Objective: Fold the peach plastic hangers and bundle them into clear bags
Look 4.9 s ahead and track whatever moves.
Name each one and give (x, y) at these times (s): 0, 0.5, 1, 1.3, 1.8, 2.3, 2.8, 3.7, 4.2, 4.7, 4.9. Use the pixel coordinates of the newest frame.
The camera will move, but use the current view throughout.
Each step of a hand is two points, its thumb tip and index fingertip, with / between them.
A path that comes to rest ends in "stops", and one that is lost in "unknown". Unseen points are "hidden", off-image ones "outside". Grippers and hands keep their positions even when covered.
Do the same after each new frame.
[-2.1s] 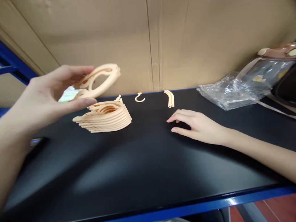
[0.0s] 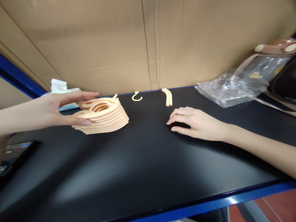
curved peach hanger arm: (167, 96) (167, 96) (167, 96) (167, 96) (167, 96) (168, 99) (171, 105) (163, 127) (160, 132) stops
curved peach hanger arm: (170, 96) (170, 96) (170, 96) (170, 96) (170, 96) (170, 97) (173, 103) (163, 122) (160, 128) stops
left hand: (95, 116)/(96, 96) (140, 132)/(146, 110) (155, 153)/(162, 137) (155, 154)/(161, 137) (153, 154)/(160, 138) (153, 154)/(160, 138) (153, 154)/(160, 138) (149, 142)/(157, 131) (145, 137)/(154, 130) stops
right hand: (172, 129)/(168, 127) (173, 130)/(169, 128) (174, 129)/(170, 128) (173, 129)/(169, 127) (172, 120)/(166, 112) (172, 115)/(171, 112) (178, 110)/(179, 112) (179, 127)/(165, 125) (176, 135)/(164, 132) (173, 134)/(165, 133) (172, 135)/(165, 133)

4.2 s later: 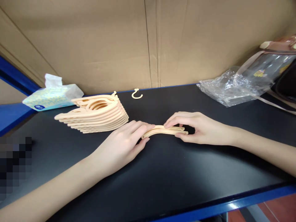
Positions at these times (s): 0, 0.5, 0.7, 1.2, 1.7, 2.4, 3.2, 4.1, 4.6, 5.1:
peach plastic hanger hook: (136, 94) (136, 94) (136, 94) (136, 94) (136, 94) (136, 94) (136, 94) (136, 95) (171, 116) (192, 123)
left hand: (147, 137)/(155, 129) (147, 136)/(156, 129) (147, 137)/(156, 130) (148, 138)/(155, 130) (149, 138)/(156, 130) (149, 140)/(156, 129) (158, 168)/(167, 165) (158, 167)/(166, 163) (158, 165)/(166, 163) (158, 162)/(166, 161)
right hand: (179, 134)/(166, 131) (176, 134)/(167, 132) (175, 135)/(168, 133) (176, 135)/(169, 133) (174, 135)/(172, 137) (174, 137)/(168, 131) (143, 100)/(143, 98) (138, 107)/(135, 102) (179, 119)/(174, 120) (183, 116)/(184, 109)

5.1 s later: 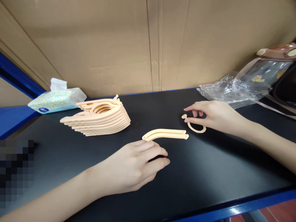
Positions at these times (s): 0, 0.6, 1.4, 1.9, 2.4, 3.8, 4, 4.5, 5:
peach plastic hanger hook: (193, 126) (202, 132) (192, 144) (201, 135) (199, 135) (196, 135) stops
small wavy peach hanger clips: (116, 97) (116, 97) (116, 97) (116, 97) (116, 97) hidden hidden (149, 105) (149, 115)
right hand: (184, 119)/(185, 113) (193, 119)/(195, 120) (186, 131)/(191, 131) (188, 124)/(188, 125) (187, 123)/(189, 124) (117, 103)/(108, 104) (125, 101)/(119, 104) (154, 102)/(150, 103) (160, 113)/(156, 108)

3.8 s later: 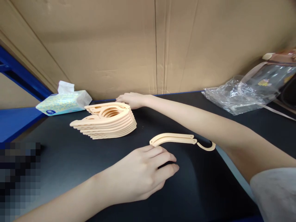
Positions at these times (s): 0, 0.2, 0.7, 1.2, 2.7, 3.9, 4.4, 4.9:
small wavy peach hanger clips: hidden hidden (156, 108) (157, 119) (164, 120) (165, 124) (168, 127) (167, 126)
left hand: (170, 175)/(177, 170) (169, 176)/(177, 171) (172, 176)/(179, 171) (171, 176)/(178, 171) (170, 175)/(177, 171) (165, 161)/(177, 150) (165, 152)/(168, 132) (166, 153)/(166, 131)
right hand: (123, 105)/(114, 106) (131, 103)/(125, 106) (160, 105)/(156, 106) (167, 117)/(162, 111) (175, 121)/(178, 121) (176, 122)/(172, 122) (176, 126)/(171, 125) (176, 125)/(172, 124)

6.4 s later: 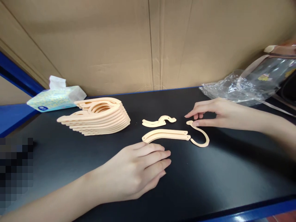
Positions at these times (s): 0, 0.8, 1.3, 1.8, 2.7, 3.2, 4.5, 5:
peach plastic hanger hook: (201, 134) (208, 133) (209, 129) (204, 127) (160, 186) (168, 172) (174, 119) (179, 109)
left hand: (166, 170)/(172, 163) (162, 169)/(168, 164) (161, 168)/(167, 164) (162, 168)/(168, 163) outside/(165, 172) (174, 206)/(170, 167) (151, 140)/(148, 141) (150, 141)/(142, 145)
right hand: (193, 124)/(186, 120) (196, 125)/(189, 126) (192, 120)/(190, 128) (194, 124)/(197, 118) (185, 155)/(181, 151) (180, 159)/(183, 162) (185, 127)/(184, 128) (190, 115)/(179, 122)

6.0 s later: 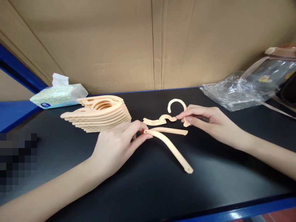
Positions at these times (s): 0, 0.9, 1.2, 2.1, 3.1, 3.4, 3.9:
curved peach hanger arm: (170, 146) (162, 144) (166, 140) (141, 144) (145, 151) (149, 148) (154, 152)
peach plastic hanger hook: (179, 107) (178, 109) (177, 109) (175, 113) (176, 114) (182, 113) (185, 121)
left hand: (149, 131)/(143, 133) (146, 123)/(146, 123) (147, 125)/(148, 126) (146, 129)/(153, 127) (151, 149)/(143, 157) (151, 149)/(151, 151) (150, 155)/(157, 156)
right hand: (183, 118)/(177, 121) (183, 118)/(176, 122) (183, 119)/(175, 123) (180, 122)/(173, 126) (180, 125)/(174, 125) (181, 128)/(172, 125) (180, 136)/(174, 133)

